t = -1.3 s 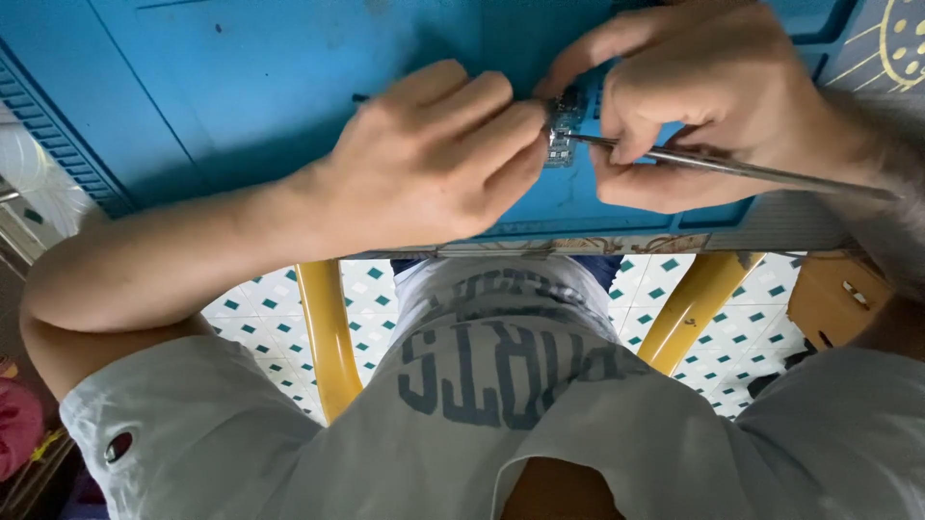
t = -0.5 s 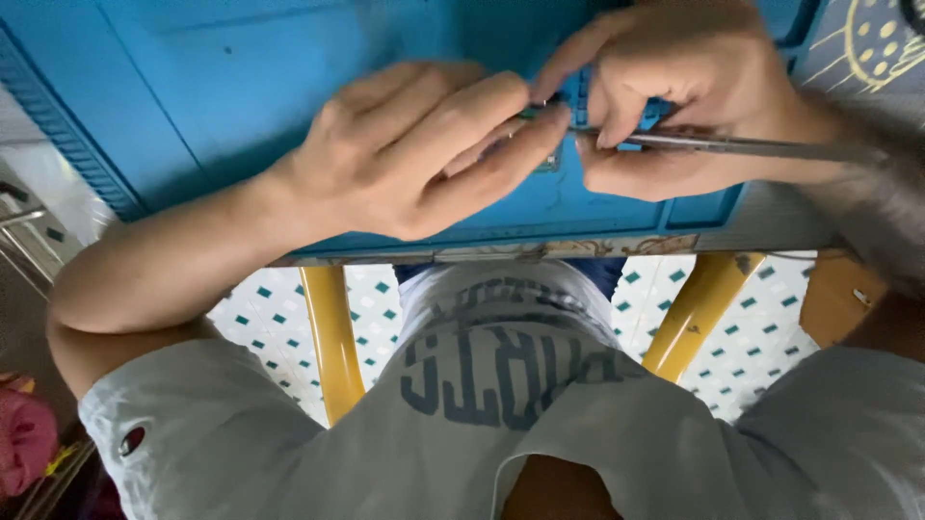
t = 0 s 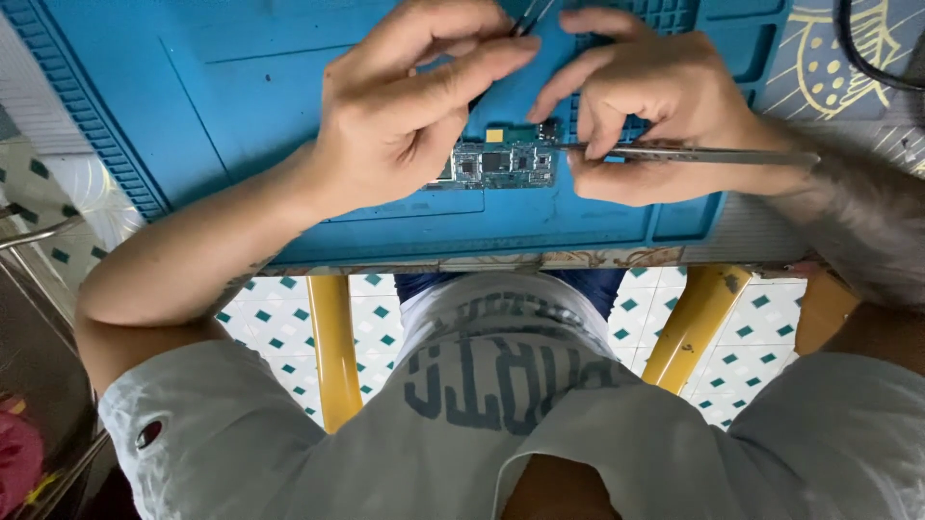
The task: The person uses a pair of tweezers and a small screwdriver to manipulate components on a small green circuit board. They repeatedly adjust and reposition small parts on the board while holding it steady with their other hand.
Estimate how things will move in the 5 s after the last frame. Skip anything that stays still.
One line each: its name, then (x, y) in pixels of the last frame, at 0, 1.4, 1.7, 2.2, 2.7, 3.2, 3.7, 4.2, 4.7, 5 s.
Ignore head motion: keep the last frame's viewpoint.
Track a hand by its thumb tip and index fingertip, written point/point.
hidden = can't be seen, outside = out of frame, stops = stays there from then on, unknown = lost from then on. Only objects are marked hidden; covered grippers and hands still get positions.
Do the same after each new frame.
black tweezers: (506, 46) (461, 126) (460, 151) (464, 155) (462, 153) stops
left hand: (481, 76)/(520, 54) (522, 143)/(500, 140) (522, 171)/(502, 157) (520, 176)/(498, 158) (520, 174)/(494, 159) (519, 174)/(499, 158) (522, 174)/(493, 161) (520, 172)/(498, 157) stops
right hand: (558, 155)/(606, 158) (552, 155)/(601, 155) (560, 175)/(607, 168) (549, 180)/(602, 164) (555, 181)/(595, 169) (553, 175)/(602, 166) (549, 172)/(606, 163) (557, 181)/(602, 168) (546, 161)/(603, 162) (548, 162)/(604, 161)

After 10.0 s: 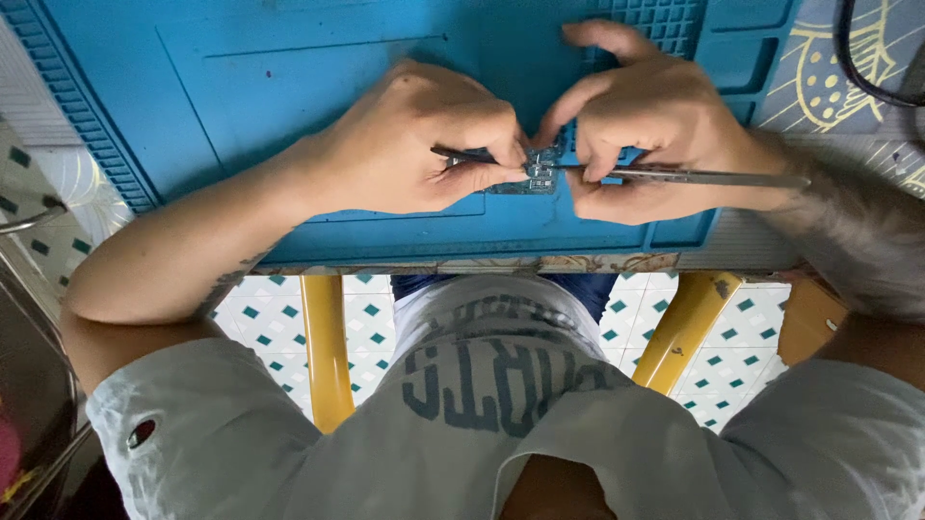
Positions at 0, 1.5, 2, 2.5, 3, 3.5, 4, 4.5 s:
long silver metal hand tool: (682, 176) (688, 173) (689, 171) (691, 174) (699, 173) stops
right hand: (559, 184)/(607, 181) (563, 173)/(615, 172) (561, 181)/(613, 177) (559, 180)/(609, 178) (563, 187)/(620, 176) stops

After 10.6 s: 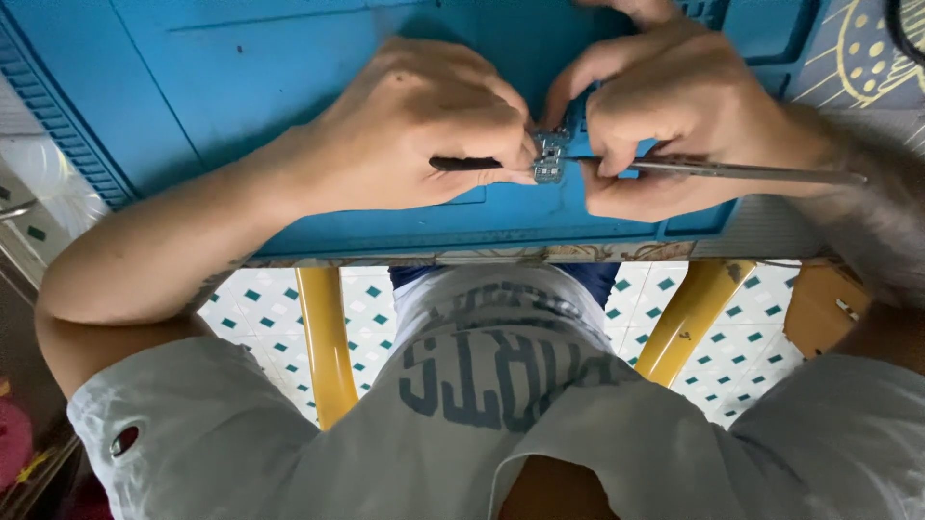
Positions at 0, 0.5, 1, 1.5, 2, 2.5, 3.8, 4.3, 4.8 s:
long silver metal hand tool: (713, 170) (714, 167) (714, 165) (714, 160) (712, 163) (710, 165) (702, 153) stops
right hand: (560, 178)/(632, 165) (565, 173)/(636, 165) (565, 183)/(628, 165) (566, 160)/(631, 160) (559, 161)/(638, 161) (564, 170)/(627, 163) (560, 170)/(609, 169) (561, 166)/(621, 164) (562, 169)/(622, 165)

